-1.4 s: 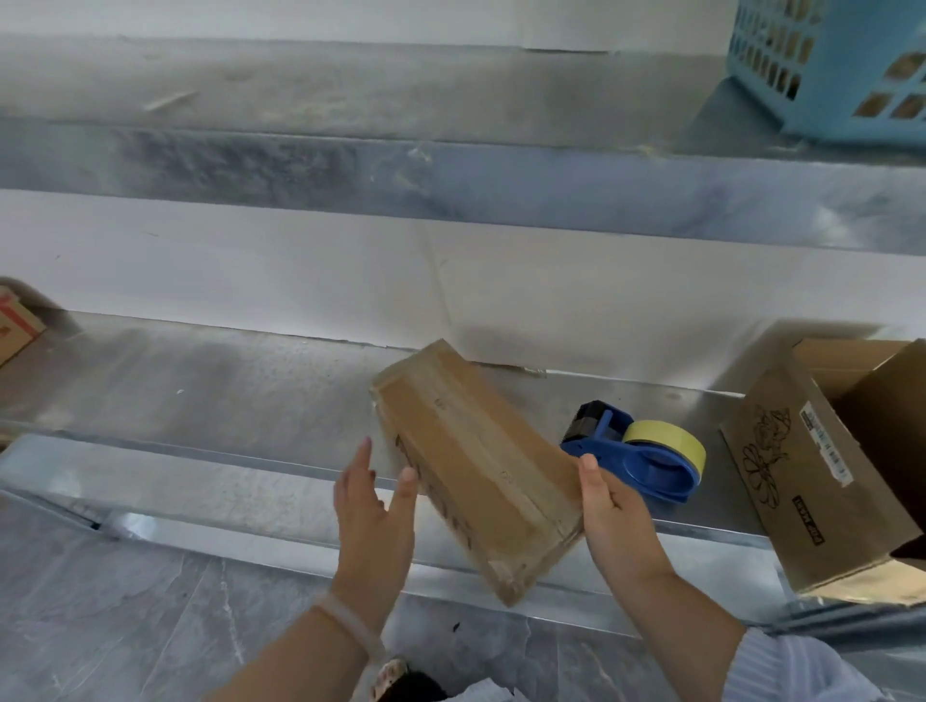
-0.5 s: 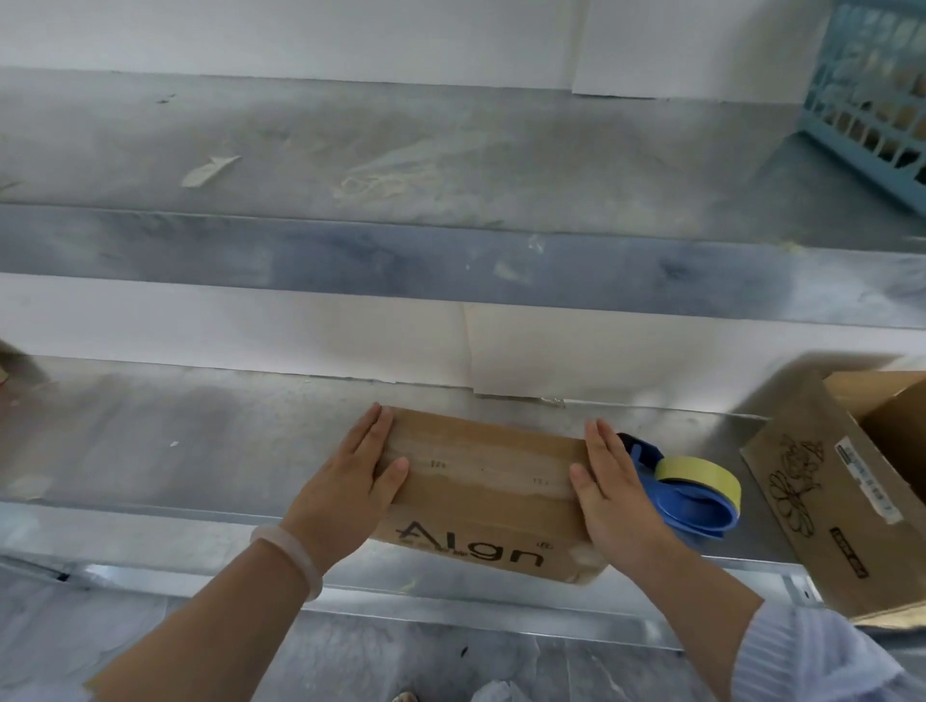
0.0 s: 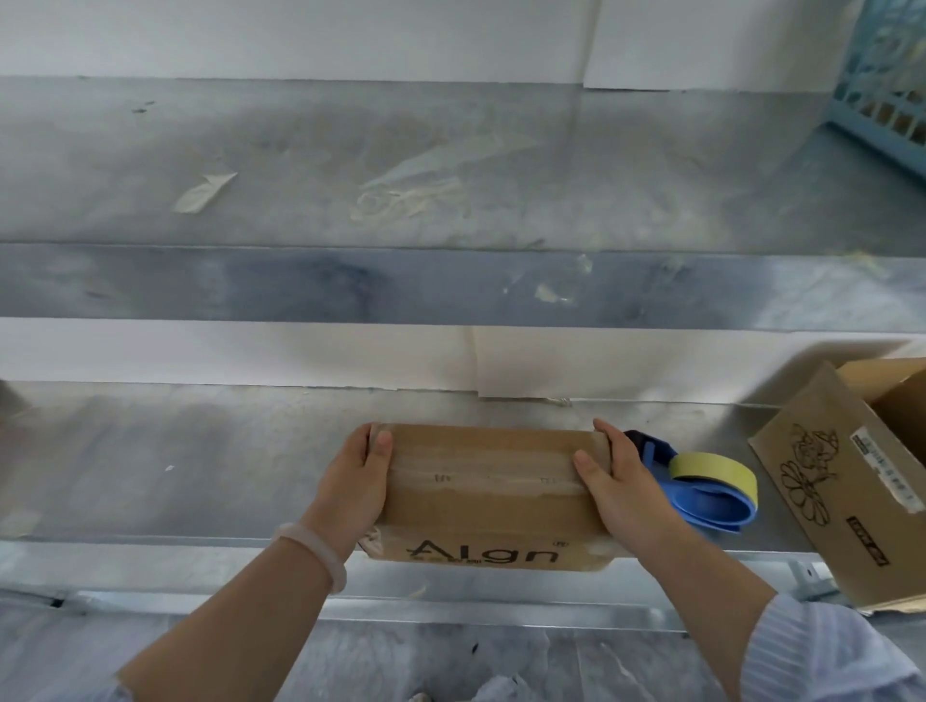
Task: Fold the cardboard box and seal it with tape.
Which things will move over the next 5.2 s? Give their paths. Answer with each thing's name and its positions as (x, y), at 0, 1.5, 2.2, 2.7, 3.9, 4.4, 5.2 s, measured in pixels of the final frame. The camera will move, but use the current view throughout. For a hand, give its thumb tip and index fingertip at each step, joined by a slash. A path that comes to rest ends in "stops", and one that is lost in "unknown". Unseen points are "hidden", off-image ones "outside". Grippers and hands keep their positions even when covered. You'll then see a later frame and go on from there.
cardboard box printed Algn: (489, 492) (489, 476) (242, 503) (40, 526) (64, 429) (43, 411) (43, 411)
left hand: (385, 427)/(396, 436) (429, 556)/(385, 429) outside outside outside outside outside/(790, 651)
right hand: (575, 447)/(591, 417) (611, 462)/(618, 425) (309, 512)/(311, 447) outside outside outside/(45, 492) outside

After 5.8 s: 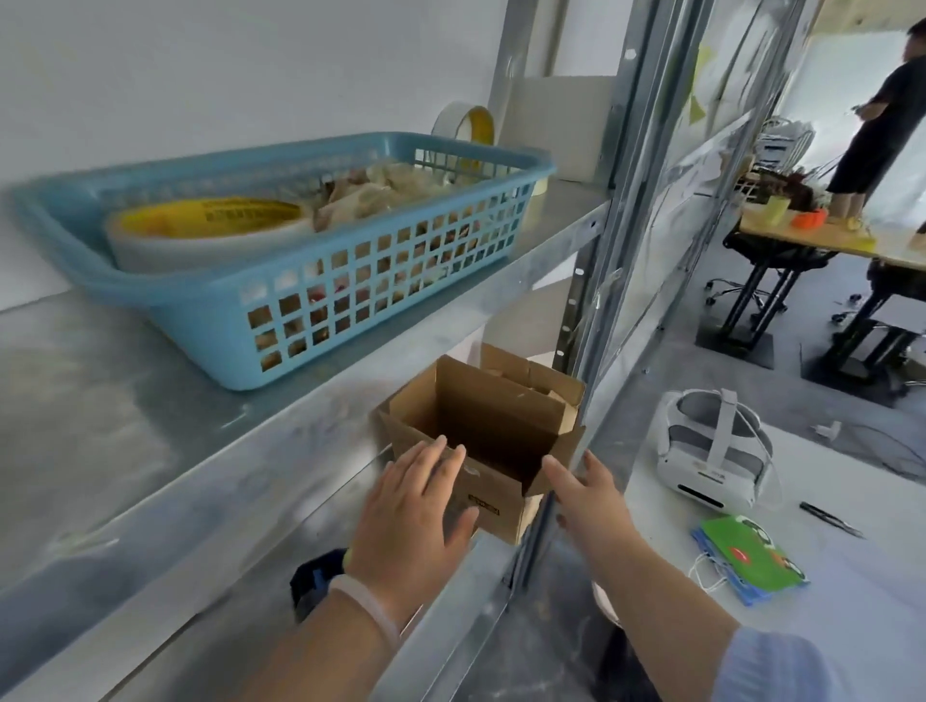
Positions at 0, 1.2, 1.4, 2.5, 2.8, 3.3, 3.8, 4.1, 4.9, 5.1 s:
small cardboard box with cartoon drawing: (480, 441) (291, 623) outside outside outside outside outside outside (388, 538) (371, 548)
blue tape dispenser with yellow roll: (318, 582) (318, 582) (318, 582) (318, 582) (318, 582) (318, 582) (318, 582) (359, 579) (434, 430) (422, 431)
left hand: (473, 507)/(458, 449) outside outside outside outside outside outside outside (359, 532)/(336, 510) (460, 449)/(453, 466)
right hand: (543, 453)/(581, 444) (440, 504)/(448, 500) (320, 589)/(321, 608) outside/(219, 548) outside/(180, 613) outside/(197, 649) (384, 569)/(370, 507) (397, 579)/(370, 534) (475, 456)/(468, 397) (465, 476)/(458, 406)

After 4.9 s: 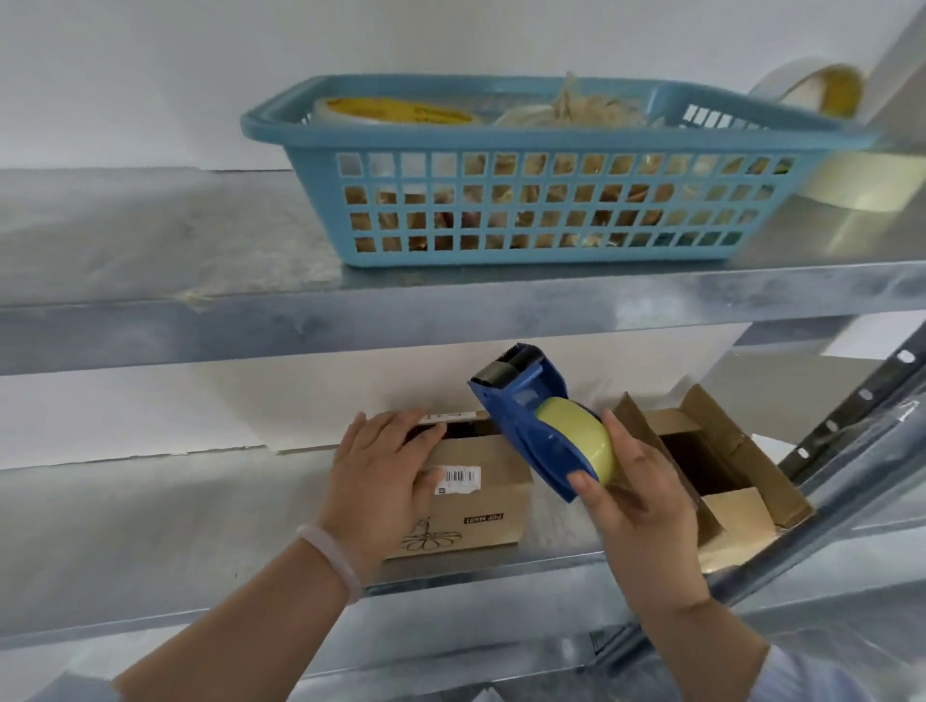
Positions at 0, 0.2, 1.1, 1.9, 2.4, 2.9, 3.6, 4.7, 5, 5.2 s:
small cardboard box with cartoon drawing: (451, 485) (406, 470) (406, 470) (432, 478) (430, 494) (435, 501) stops
blue tape dispenser with yellow roll: (547, 423) (540, 417) (562, 423) (503, 406) (415, 407) (405, 423) (438, 408) (480, 413) (459, 418) (446, 425)
left hand: (440, 465)/(438, 435) (542, 451)/(539, 468) (485, 432)/(522, 433) (400, 452)/(397, 441) (389, 453)/(389, 451) (355, 391)/(379, 408) (369, 397)/(391, 380) (414, 372)/(425, 402) (402, 408)/(398, 421) (392, 428)/(388, 441)
right hand: (571, 476)/(602, 413) (546, 486)/(584, 415) (568, 414)/(520, 412) (544, 386)/(510, 377) (450, 394)/(437, 371) (453, 405)/(430, 380) (490, 398)/(467, 375) (513, 390)/(478, 377) (497, 396)/(464, 381) (479, 394)/(451, 388)

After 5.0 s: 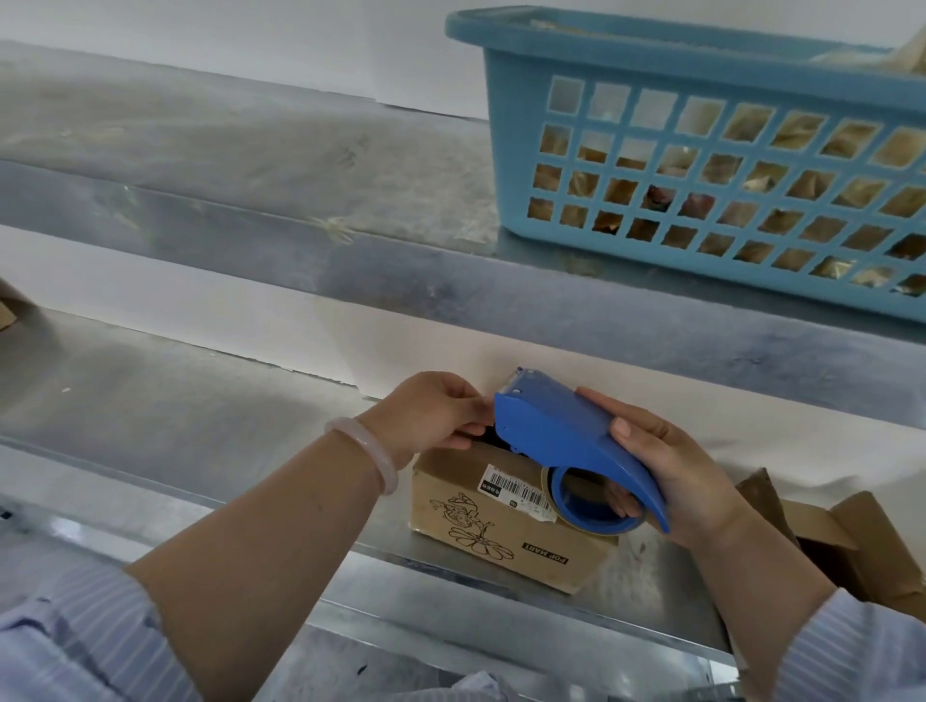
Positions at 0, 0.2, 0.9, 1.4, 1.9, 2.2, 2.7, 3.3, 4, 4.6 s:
small cardboard box with cartoon drawing: (506, 510) (506, 510) (506, 510) (506, 510) (506, 510) (506, 510) (506, 510) (504, 515) (504, 490) (480, 490)
blue tape dispenser with yellow roll: (579, 449) (567, 453) (543, 441) (536, 442) (552, 449) (557, 450) (545, 451) (549, 453) (644, 489) (603, 480)
left hand: (498, 402)/(489, 413) (481, 417)/(473, 429) (462, 403)/(465, 420) (456, 396)/(451, 409) (390, 382)/(389, 392) (387, 401)/(383, 410) (427, 451)/(428, 456) (466, 403)/(461, 393) (462, 402)/(470, 411) (480, 431)/(489, 380)
right hand: (610, 426)/(575, 395) (591, 418)/(558, 398) (540, 418)/(534, 380) (553, 432)/(528, 383) (566, 443)/(541, 390) (565, 444)/(542, 393) (551, 439)/(530, 394) (550, 441)/(530, 394) (653, 487)/(621, 426) (592, 474)/(577, 418)

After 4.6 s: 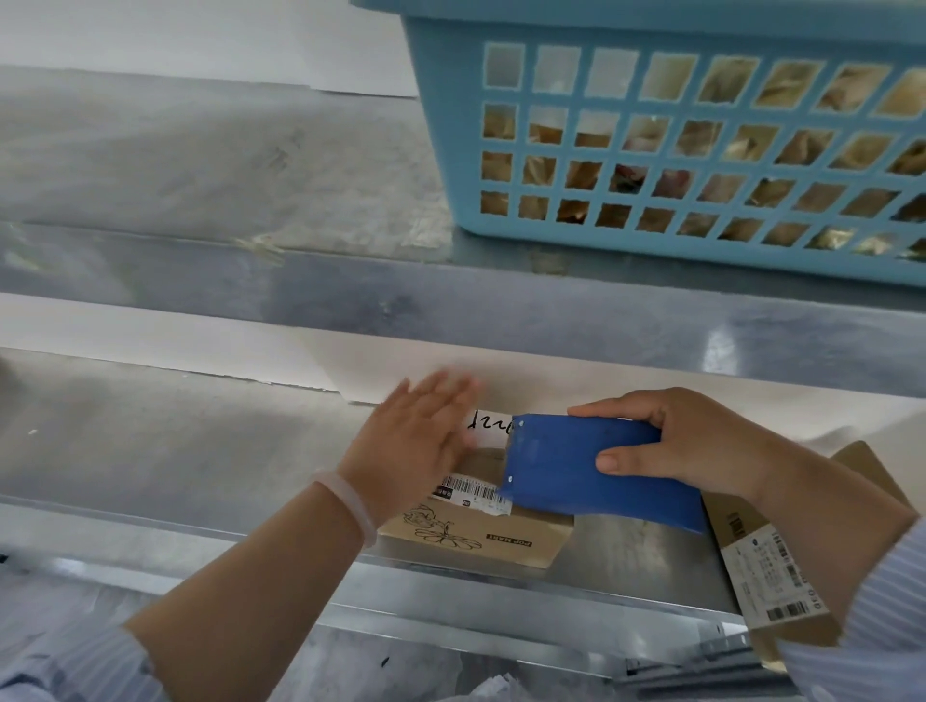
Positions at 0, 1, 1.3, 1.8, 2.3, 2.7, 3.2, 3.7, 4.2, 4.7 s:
small cardboard box with cartoon drawing: (475, 495) (446, 481) (448, 475) (450, 477) (450, 476) (445, 475) (421, 475) (407, 478) (391, 474) (402, 474)
blue tape dispenser with yellow roll: (600, 469) (626, 499) (646, 501) (698, 528) (624, 533) (642, 519) (656, 483) (608, 505) (603, 511) (603, 511)
left hand: (469, 429)/(474, 374) (500, 419)/(483, 387) (509, 431)/(491, 383) (510, 430)/(493, 380) (512, 430)/(494, 381) (511, 430)/(494, 381) (485, 426)/(468, 384) (451, 407)/(458, 373) (403, 469)/(431, 407) (408, 466)/(435, 407)
right hand: (589, 463)/(567, 407) (629, 494)/(602, 441) (656, 499)/(625, 438) (696, 514)/(670, 453) (588, 504)/(587, 455) (627, 491)/(629, 442) (651, 540)/(609, 468) (548, 569)/(571, 507) (535, 465)/(519, 484) (503, 463)/(498, 485)

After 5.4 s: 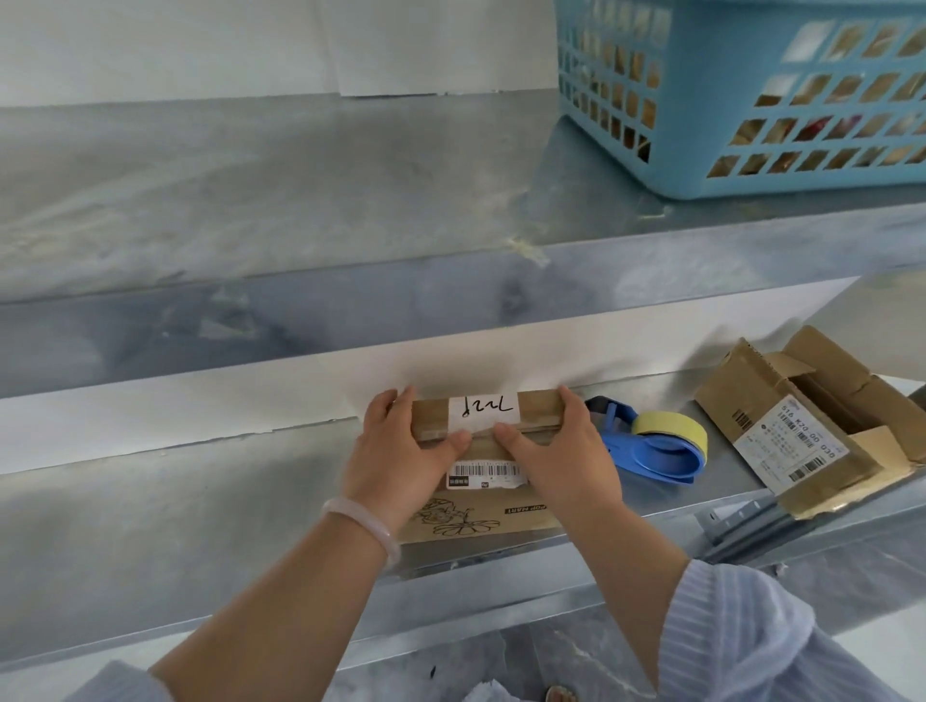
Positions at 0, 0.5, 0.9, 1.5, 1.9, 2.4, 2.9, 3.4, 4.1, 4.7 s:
small cardboard box with cartoon drawing: (480, 466) (479, 465) (477, 466) (473, 465) (472, 465) (469, 470) (490, 472) (523, 453) stops
blue tape dispenser with yellow roll: (650, 441) (650, 441) (650, 441) (650, 441) (650, 441) (650, 441) (650, 441) (650, 441) (656, 470) (722, 435)
left hand: (468, 429)/(408, 382) (429, 417)/(420, 388) (392, 413)/(400, 381) (445, 477)/(448, 430) (445, 466)/(402, 405) (398, 479)/(388, 412) (484, 549)/(455, 459) (542, 525)/(495, 456) (690, 471)/(668, 484) (740, 467)/(714, 458)
right hand: (494, 422)/(562, 382) (534, 411)/(562, 383) (550, 412)/(565, 382) (489, 484)/(508, 431) (494, 466)/(538, 404) (503, 456)/(522, 391) (510, 515)/(524, 432) (676, 458)/(700, 401) (676, 527)/(687, 463) (781, 440)/(753, 426)

